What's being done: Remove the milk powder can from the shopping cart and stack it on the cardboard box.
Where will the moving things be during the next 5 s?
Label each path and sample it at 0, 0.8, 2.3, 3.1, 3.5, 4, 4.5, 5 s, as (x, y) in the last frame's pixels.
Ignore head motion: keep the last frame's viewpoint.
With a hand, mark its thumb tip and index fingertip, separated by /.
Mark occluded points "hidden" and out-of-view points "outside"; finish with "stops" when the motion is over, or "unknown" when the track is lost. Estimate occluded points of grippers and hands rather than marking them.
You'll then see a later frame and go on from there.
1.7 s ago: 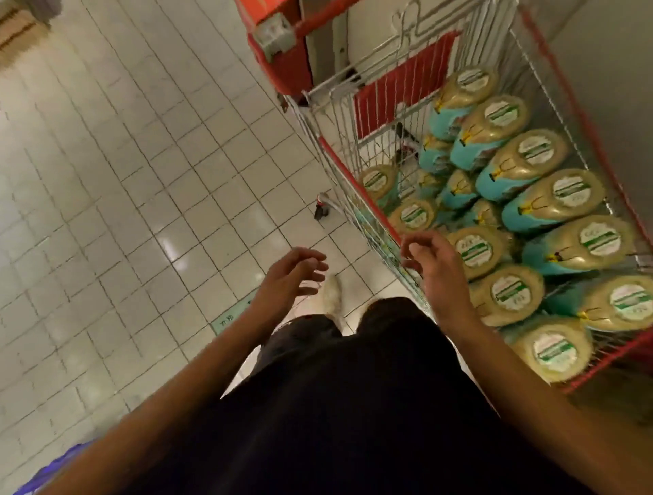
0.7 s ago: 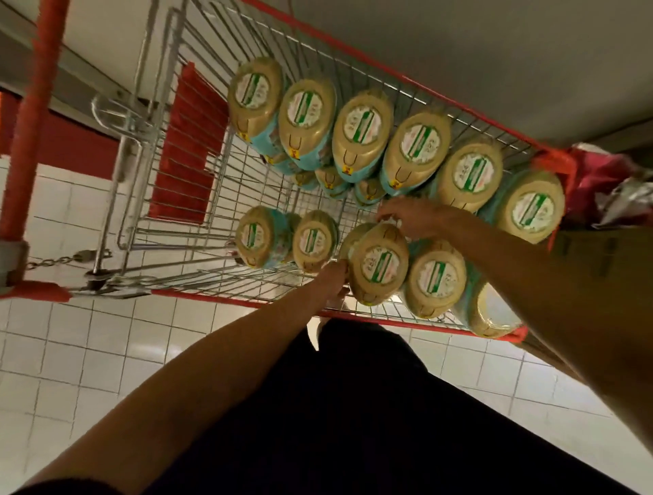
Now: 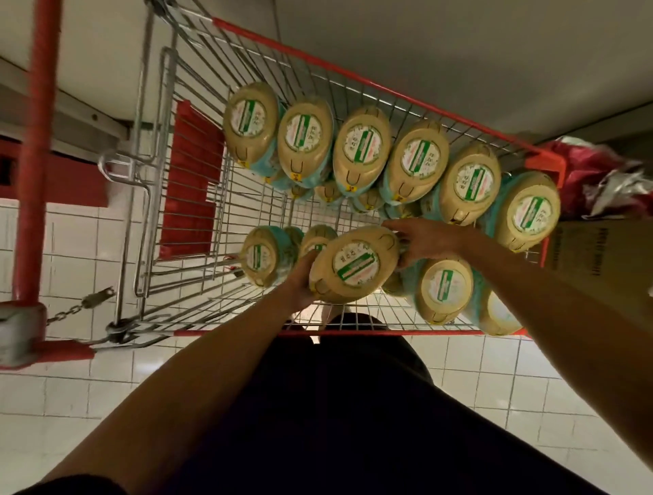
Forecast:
teal milk powder can with gold lid: (353, 265) (388, 321) outside outside outside outside outside outside
left hand: (327, 250)/(344, 258) (326, 243)/(354, 258) outside outside outside outside outside outside
right hand: (398, 272)/(375, 236) (398, 366)/(431, 330) outside outside outside outside outside outside

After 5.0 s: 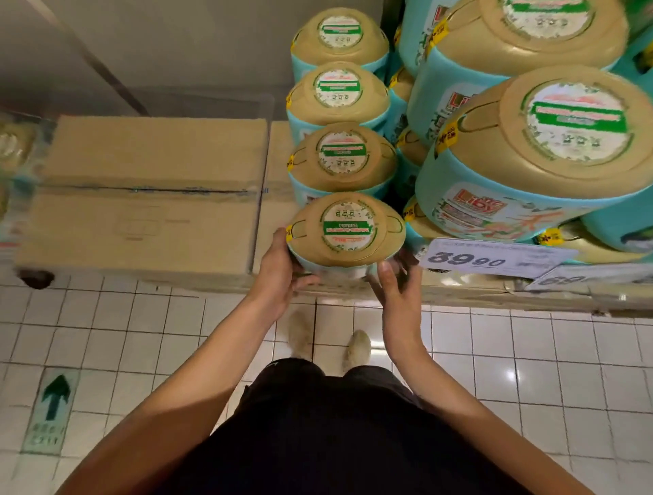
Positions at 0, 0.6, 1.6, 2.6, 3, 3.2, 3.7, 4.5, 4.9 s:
teal milk powder can with gold lid: (346, 235) (372, 240) stops
left hand: (285, 228)/(311, 232) (132, 360)/(158, 352) outside outside outside outside outside outside outside
right hand: (381, 260)/(399, 244) (239, 341)/(223, 339) outside outside outside outside outside outside outside

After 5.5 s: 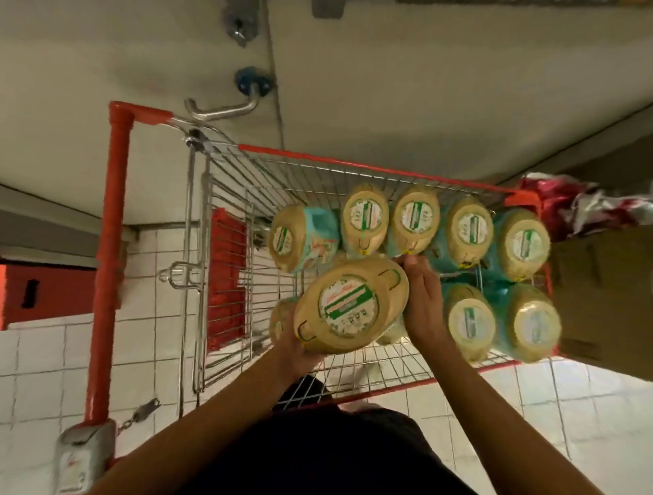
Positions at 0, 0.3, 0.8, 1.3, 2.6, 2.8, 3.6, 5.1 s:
teal milk powder can with gold lid: (351, 304) (462, 380) outside outside outside outside outside outside
left hand: (306, 298)/(337, 302) (415, 347)/(436, 358) outside outside outside outside outside outside
right hand: (411, 257)/(388, 269) (517, 369)/(496, 354) outside outside outside outside outside outside

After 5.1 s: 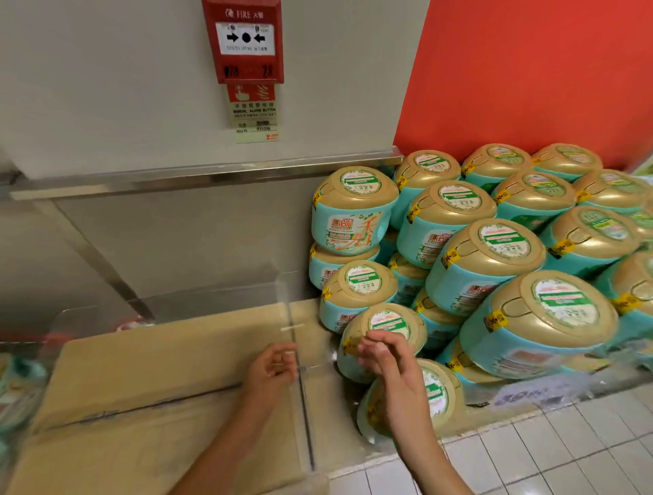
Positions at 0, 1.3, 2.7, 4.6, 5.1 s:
right hand: (375, 343)/(365, 338) outside outside unknown

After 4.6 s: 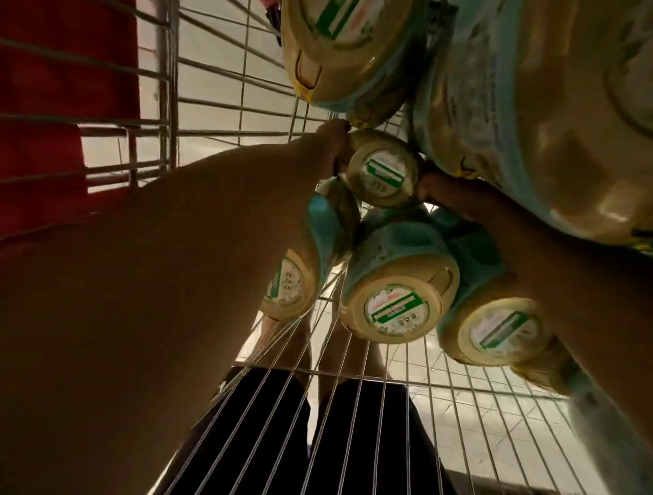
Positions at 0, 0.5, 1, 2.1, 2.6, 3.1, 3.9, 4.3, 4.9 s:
teal milk powder can with gold lid: hidden (379, 181) (363, 246) outside outside outside outside outside outside

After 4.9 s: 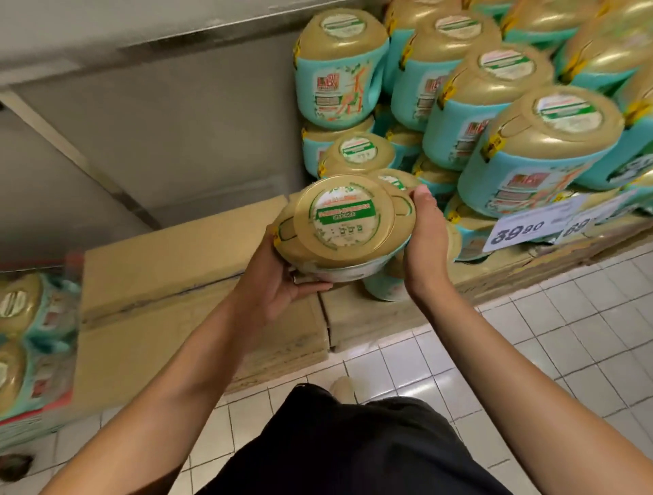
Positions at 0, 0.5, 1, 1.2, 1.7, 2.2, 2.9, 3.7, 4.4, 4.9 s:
teal milk powder can with gold lid: (344, 227) (346, 136) (354, 125) (356, 125) (352, 132) (352, 132) hidden hidden hidden hidden
left hand: (288, 222)/(314, 227) (300, 121)/(321, 127) (308, 106)/(331, 114) (317, 114)/(331, 123) (340, 220)/(337, 196) (225, 370)/(232, 350) outside outside outside outside
right hand: (419, 188)/(392, 207) (424, 72)/(390, 81) (390, 106)/(425, 87) (397, 109)/(423, 89) (401, 168)/(398, 143) (287, 286)/(264, 285) outside outside outside outside

